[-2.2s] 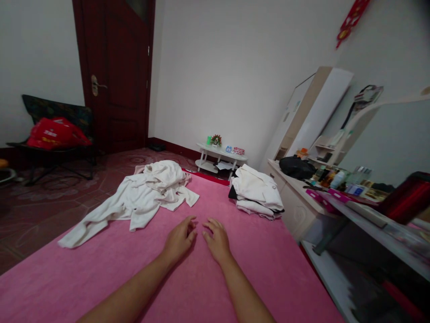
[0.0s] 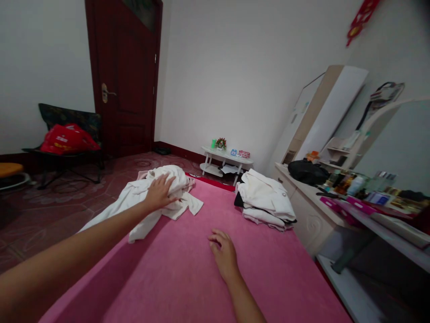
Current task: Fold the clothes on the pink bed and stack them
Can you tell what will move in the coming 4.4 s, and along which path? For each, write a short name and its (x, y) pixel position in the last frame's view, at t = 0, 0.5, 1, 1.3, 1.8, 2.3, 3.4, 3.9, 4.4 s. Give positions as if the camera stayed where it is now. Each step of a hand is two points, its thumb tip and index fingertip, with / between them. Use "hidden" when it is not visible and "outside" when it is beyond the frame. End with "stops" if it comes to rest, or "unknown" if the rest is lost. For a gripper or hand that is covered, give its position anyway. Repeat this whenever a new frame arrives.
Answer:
white long-sleeved top: (173, 186) (172, 186) (234, 272) (230, 275) (220, 275) (233, 259) (223, 243) (224, 256) hidden
left hand: (177, 197)/(175, 179) (173, 167)/(170, 173) (218, 319)/(234, 312) (204, 249)/(203, 221) (202, 248)/(201, 226) (197, 227)/(197, 214) (191, 207)/(190, 212) (159, 184)/(151, 185) unknown
right hand: (215, 244)/(209, 239) (214, 242)/(209, 239) (251, 233)/(242, 229) (233, 244)/(228, 236) (224, 270)/(222, 240) (263, 219)/(263, 219) (297, 226)/(305, 222) (337, 235)/(353, 242) unknown

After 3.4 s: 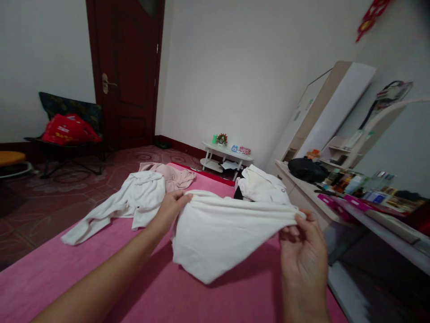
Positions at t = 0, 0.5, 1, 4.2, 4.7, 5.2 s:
white long-sleeved top: (222, 231) (221, 243) hidden (249, 260) (249, 271) (213, 281)
left hand: (193, 197)/(191, 201) (161, 173)/(154, 174) unknown
right hand: (294, 215)/(301, 212) (331, 224)/(346, 230) unknown

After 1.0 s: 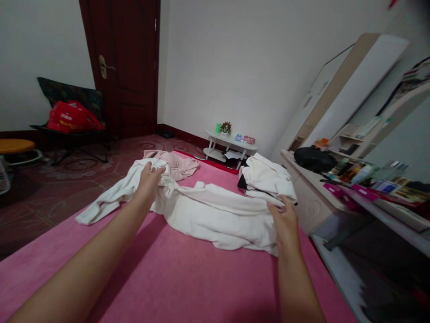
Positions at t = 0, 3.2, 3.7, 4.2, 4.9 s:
white long-sleeved top: hidden (255, 242) (256, 252) (222, 260) (219, 217)

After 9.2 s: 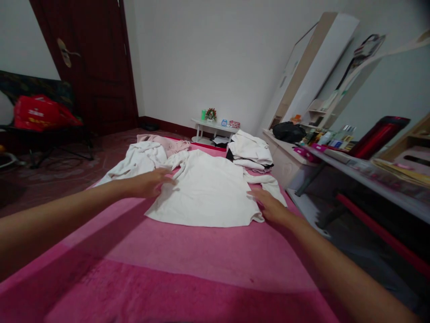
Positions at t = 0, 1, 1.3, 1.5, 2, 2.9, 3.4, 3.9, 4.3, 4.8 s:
white long-sleeved top: (210, 190) (206, 220) (212, 206) (213, 203) (208, 196) (215, 198) stops
left hand: (158, 189)/(173, 184) (178, 215)/(184, 214) (208, 178)/(209, 172) (208, 178)/(209, 171) (203, 174)/(207, 169) (205, 175)/(208, 170) (203, 160)/(196, 155) (203, 177)/(210, 180) (203, 172)/(208, 172) (210, 167)/(209, 160)
right hand: (261, 206)/(251, 192) (242, 205)/(243, 211) (241, 172)/(238, 171) (233, 171)/(234, 173) (213, 177)/(211, 176) (239, 172)/(236, 165) (233, 168)/(239, 161) (233, 170)/(237, 159) (228, 171)/(229, 174) (225, 174)/(224, 169)

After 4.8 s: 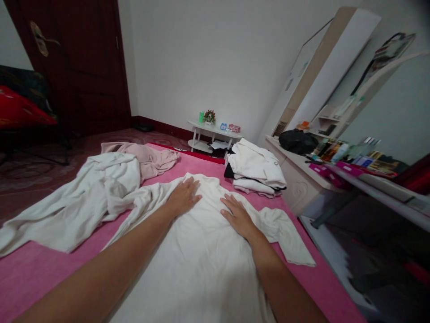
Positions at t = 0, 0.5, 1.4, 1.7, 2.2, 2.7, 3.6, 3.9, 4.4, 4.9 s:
white long-sleeved top: (205, 253) (199, 250) (199, 250) (199, 250) (199, 250) (172, 279) (186, 291) stops
left hand: (200, 197)/(200, 184) (198, 198)/(197, 188) (198, 198)/(198, 187) (197, 200)/(197, 189) (172, 228)/(175, 220) (142, 203)/(145, 193) (199, 217)/(199, 200) (198, 214)/(199, 199) (197, 214)/(198, 199) (191, 210)/(194, 206)
right hand: (222, 211)/(221, 200) (239, 202)/(237, 197) (206, 191)/(209, 182) (207, 194)/(212, 186) (208, 208)/(214, 196) unknown

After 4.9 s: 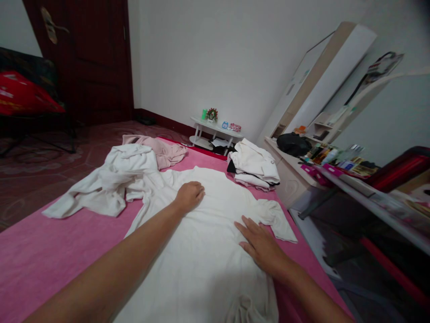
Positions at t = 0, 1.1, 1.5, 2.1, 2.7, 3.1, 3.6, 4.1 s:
white long-sleeved top: (205, 244) (191, 243) (190, 243) (201, 240) (190, 257) (189, 258) (219, 255) (219, 245)
left hand: (204, 193)/(205, 191) (137, 160)/(125, 151) (146, 152)/(145, 148) (185, 182)/(187, 177) (179, 192)/(180, 185) (128, 260)/(134, 240) (196, 275)/(192, 269) (212, 209)/(220, 206)
right hand: (242, 246)/(235, 226) (209, 201)/(204, 200) (211, 197)/(207, 196) (228, 196)/(231, 188) (194, 217)/(192, 206) (201, 202)/(202, 194) (228, 184)/(228, 184) (243, 198)/(239, 192)

